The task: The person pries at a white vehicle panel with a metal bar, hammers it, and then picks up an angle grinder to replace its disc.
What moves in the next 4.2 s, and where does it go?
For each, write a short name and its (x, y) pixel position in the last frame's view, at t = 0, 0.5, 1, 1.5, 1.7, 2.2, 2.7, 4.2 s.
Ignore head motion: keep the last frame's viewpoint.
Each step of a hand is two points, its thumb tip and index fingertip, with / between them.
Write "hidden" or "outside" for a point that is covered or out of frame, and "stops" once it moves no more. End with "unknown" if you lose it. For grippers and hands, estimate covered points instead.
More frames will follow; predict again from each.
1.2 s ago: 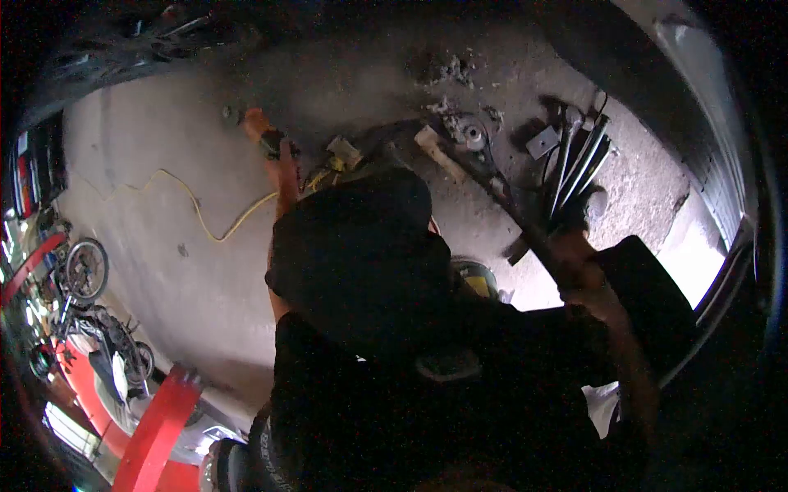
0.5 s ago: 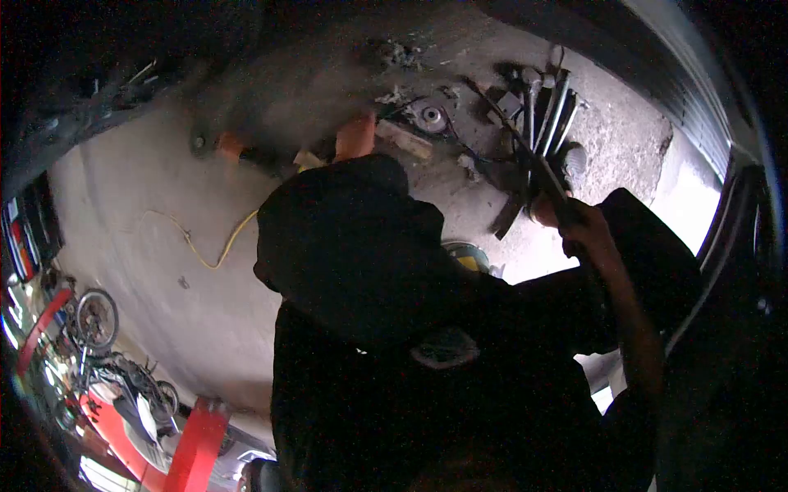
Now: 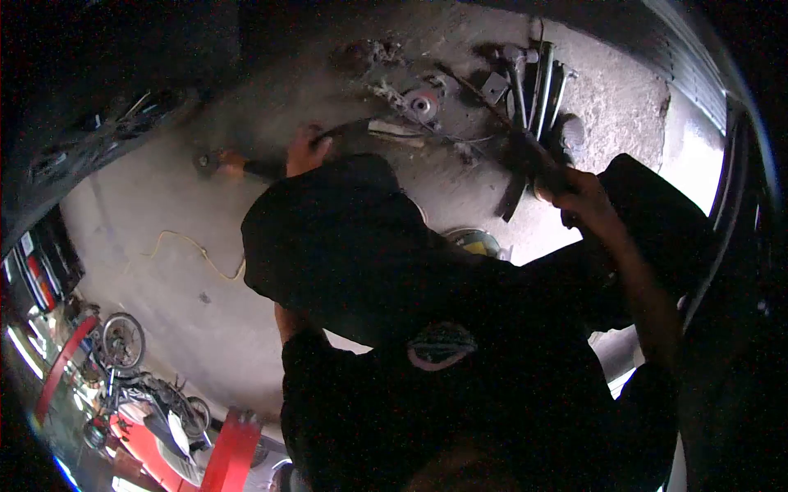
long metal pry bar: (532, 150) (518, 147) (506, 141) (504, 138) (506, 136) (505, 134) (507, 134) (537, 105)
orange and black angle grinder: (236, 164) (236, 164) (236, 164) (236, 164) (236, 164) (236, 164) (230, 163) (225, 178)
black power cord: (339, 129) (234, 210) (222, 210) (227, 177) (225, 188) (240, 133) stops
left hand: (320, 139)/(318, 134) (206, 219)/(212, 215) (241, 188)/(222, 200) (252, 175)/(243, 170) (245, 179)/(237, 182) (272, 151)/(247, 149) (246, 154)/(229, 152) (194, 234)/(190, 213)
right hand: (553, 197)/(551, 188) (535, 197)/(534, 187) (532, 193)/(532, 182) (528, 187)/(526, 177) (527, 185)/(525, 174) (529, 182)/(526, 170) (528, 177)/(524, 163) (531, 112)/(540, 108)

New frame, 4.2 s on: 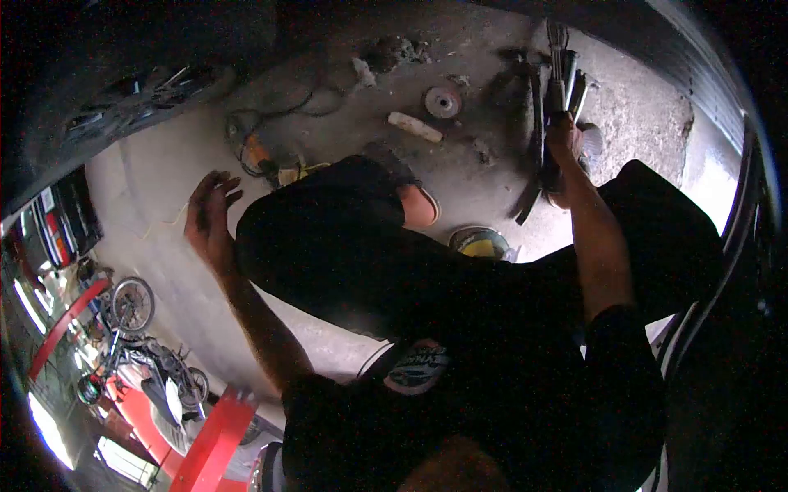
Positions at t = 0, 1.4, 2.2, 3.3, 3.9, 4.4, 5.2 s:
orange and black angle grinder: (254, 151) (254, 151) (249, 155) (213, 176) stops
round grinding disc: (442, 102) (442, 102) (449, 129) (292, 146) (227, 151) (198, 189) hidden
left hand: (217, 187)/(216, 170) (348, 91)/(340, 71) (266, 161)/(238, 165) (291, 154)/(291, 149) (227, 160)/(238, 148) (253, 183)/(241, 155) (332, 225)/(305, 189)
right hand: (549, 116)/(559, 114) (446, 114)/(440, 99) (455, 131)/(458, 123) (311, 137)/(310, 127) (515, 152)/(515, 140) (531, 141)/(527, 122) (684, 100)/(680, 90)

